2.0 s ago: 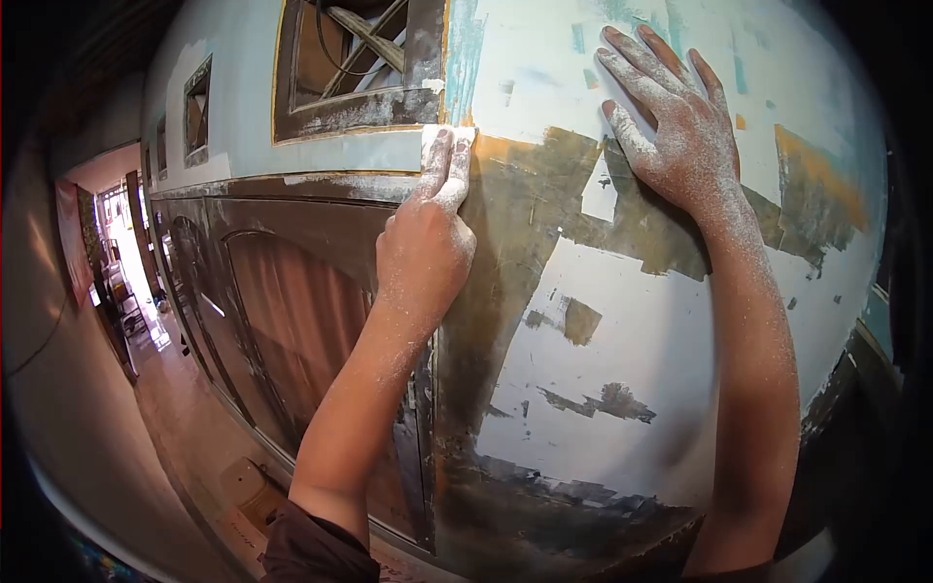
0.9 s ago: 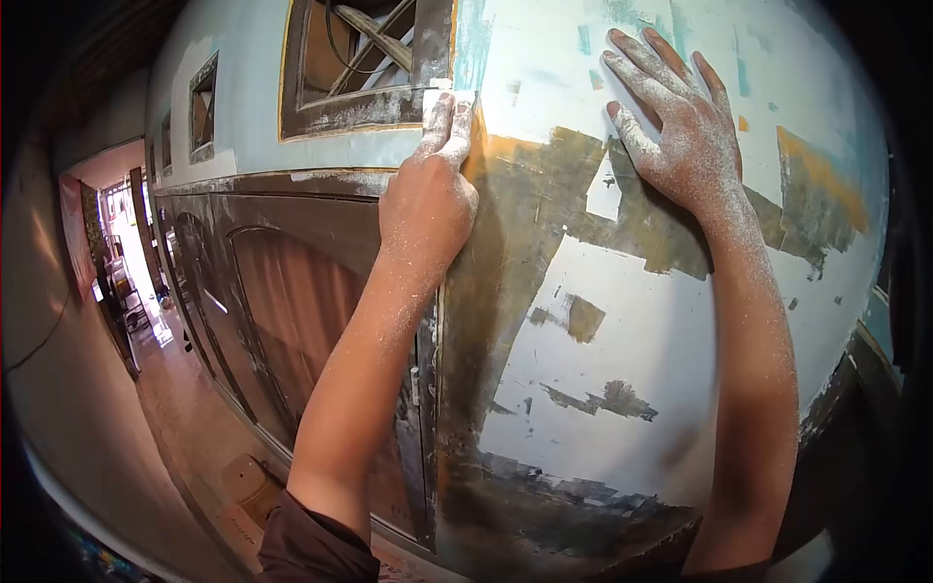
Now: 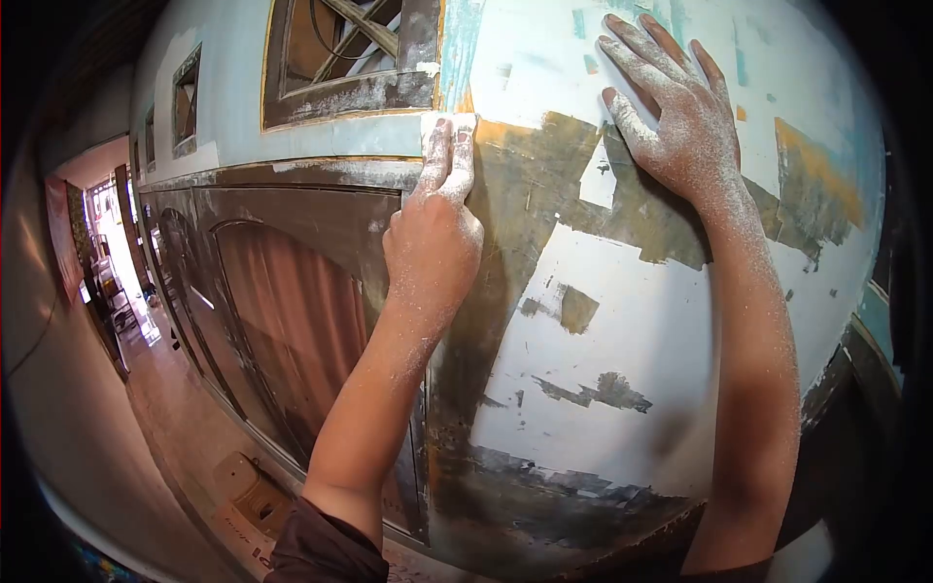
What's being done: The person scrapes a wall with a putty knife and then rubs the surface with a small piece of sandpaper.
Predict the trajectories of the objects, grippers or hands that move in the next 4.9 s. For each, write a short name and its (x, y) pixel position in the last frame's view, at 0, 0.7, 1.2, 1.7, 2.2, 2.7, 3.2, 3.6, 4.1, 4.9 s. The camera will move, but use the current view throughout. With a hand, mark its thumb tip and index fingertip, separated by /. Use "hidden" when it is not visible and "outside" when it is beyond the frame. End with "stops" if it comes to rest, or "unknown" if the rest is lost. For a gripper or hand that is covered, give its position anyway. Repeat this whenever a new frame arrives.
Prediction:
putty knife with yellow handle: (448, 143) (468, 149) (455, 146) (474, 149) (605, 136) (738, 158) (709, 175) (704, 177) (702, 165) (701, 136)
left hand: (443, 214)/(463, 136) (462, 225)/(483, 145) (452, 215)/(469, 142) (472, 208)/(480, 136) (596, 113)/(593, 84) (575, 120)/(572, 94) (561, 122)/(554, 66) stops
right hand: (622, 89)/(606, 36) (623, 90)/(605, 38) (626, 97)/(609, 42) (623, 94)/(610, 41) (633, 153)/(638, 161) (754, 218)/(745, 151) (717, 235)/(704, 194) (704, 227)/(694, 195) (706, 219)/(694, 180) (707, 187)/(697, 155)

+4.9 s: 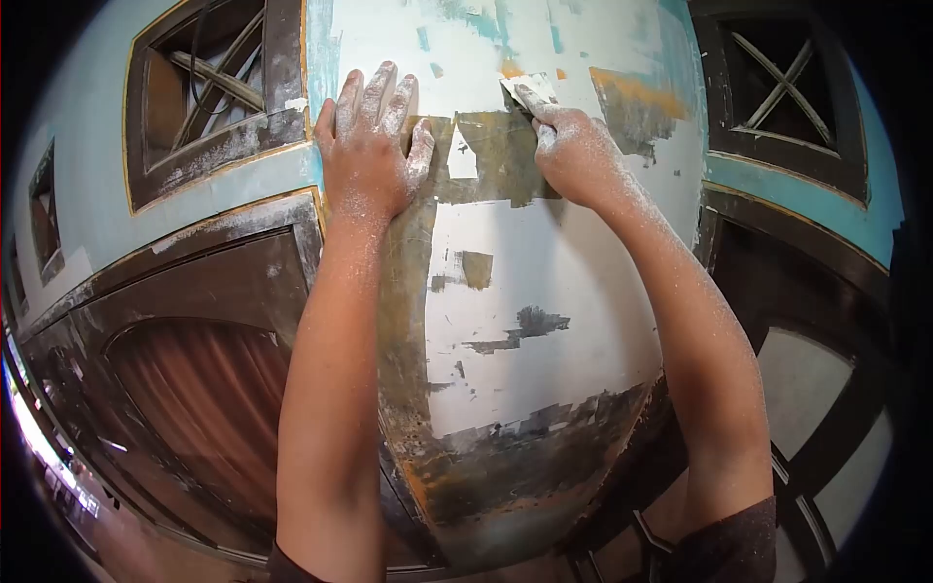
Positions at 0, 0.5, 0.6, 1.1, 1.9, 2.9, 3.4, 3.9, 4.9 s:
putty knife with yellow handle: (534, 101) (534, 96) (532, 98) (530, 93) (526, 84) (526, 74) (524, 67) (524, 65) (524, 59)
right hand: (548, 135)/(532, 116) (547, 139)/(532, 122) (546, 137)/(532, 120) (544, 134)/(531, 119) (528, 123)/(522, 114) (527, 114)/(525, 103) (526, 105)/(526, 96) (529, 103)/(522, 85) (533, 92)/(527, 78)

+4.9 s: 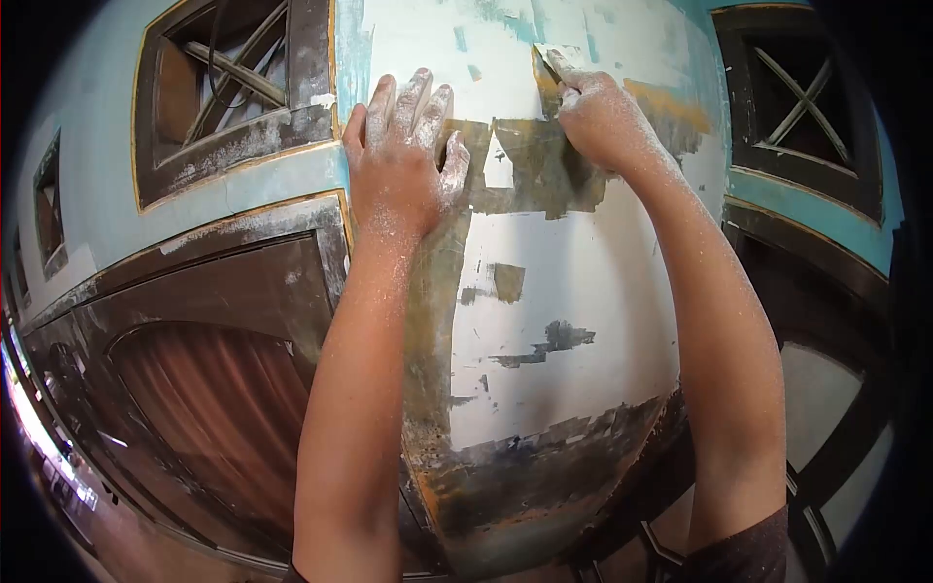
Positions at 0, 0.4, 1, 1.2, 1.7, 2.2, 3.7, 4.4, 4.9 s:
putty knife with yellow handle: (563, 67) (562, 55) (561, 50) (561, 51) (562, 48) (559, 40) (555, 21) stops
right hand: (572, 102)/(563, 86) (570, 91)/(562, 87) (571, 89)/(561, 77) (574, 93)/(560, 75) (572, 87)/(561, 73) (574, 81)/(557, 57) (569, 57)/(549, 35) (565, 46)/(551, 28) (570, 48)/(559, 38)

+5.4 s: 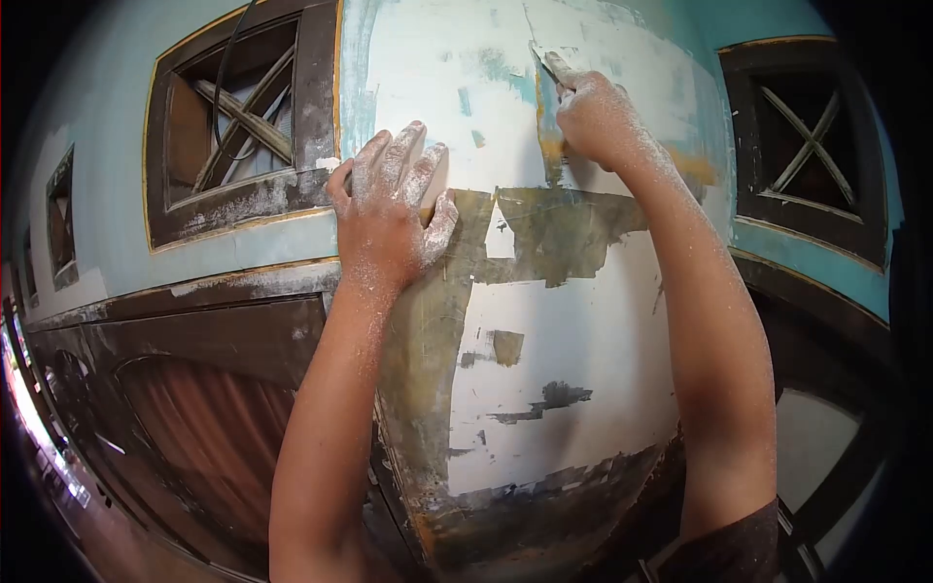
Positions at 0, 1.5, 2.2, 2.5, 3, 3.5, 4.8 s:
putty knife with yellow handle: (560, 69) (552, 38) (547, 21) (545, 15) (547, 23) (550, 41) (548, 26)
right hand: (570, 96)/(559, 87) (559, 63)/(551, 59) (554, 51)/(545, 41) (556, 47)/(539, 36) (557, 42)/(549, 33) (563, 63)/(551, 50) (557, 49)/(552, 44)

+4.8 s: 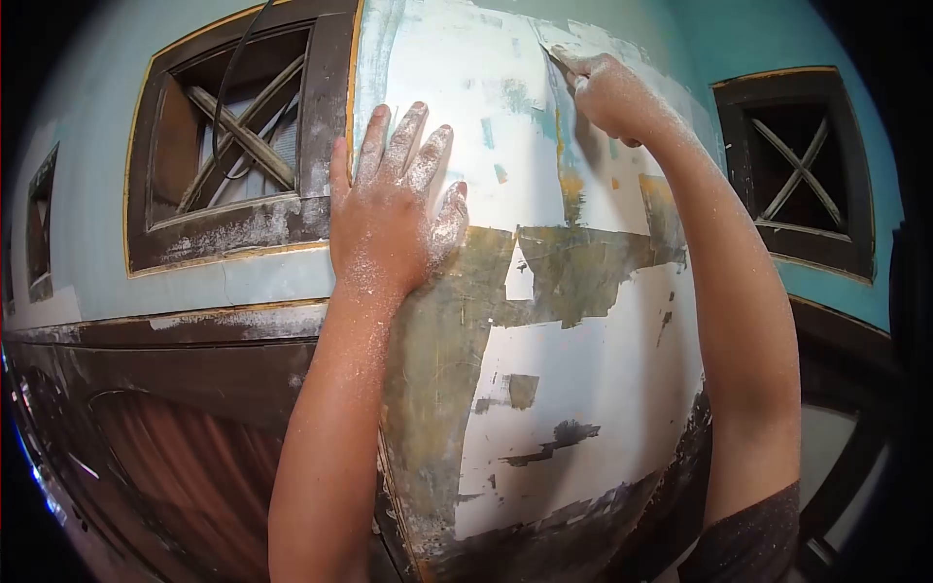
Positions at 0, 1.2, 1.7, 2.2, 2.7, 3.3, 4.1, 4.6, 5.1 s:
putty knife with yellow handle: (566, 60) (599, 145) (589, 251) (584, 247) (582, 227) (581, 211) (579, 199) (581, 185) (576, 164)
right hand: (575, 85)/(566, 79) (612, 166)/(597, 130) (592, 298)/(578, 242) (589, 290)/(574, 242) (586, 278)/(574, 225) (590, 260)/(575, 227) (588, 245)/(571, 214) (587, 226)/(574, 203) (585, 219)/(569, 183)

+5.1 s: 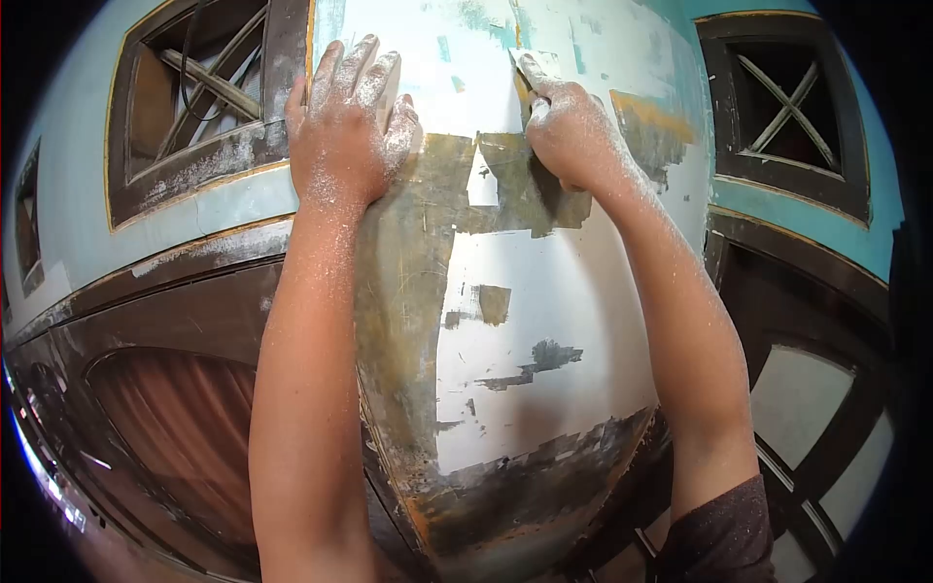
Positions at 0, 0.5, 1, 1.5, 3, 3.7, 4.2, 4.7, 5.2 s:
putty knife with yellow handle: (538, 74) (554, 72) (573, 98) (509, 104) (396, 173) (336, 185) (328, 185) (323, 169) (318, 170)
left hand: (396, 101)/(391, 56) (392, 100)/(389, 56) (396, 98)/(391, 57) (549, 185)/(474, 91) (390, 264)/(405, 175) (339, 276)/(347, 178) (329, 279)/(341, 185) (339, 259)/(335, 254) (325, 256)/(324, 212)
right hand: (549, 125)/(534, 95) (560, 100)/(553, 64) (580, 89)/(567, 111) (521, 73)/(490, 98) (520, 65)/(510, 22) (506, 75)/(483, 35) (490, 76)/(474, 28) unknown

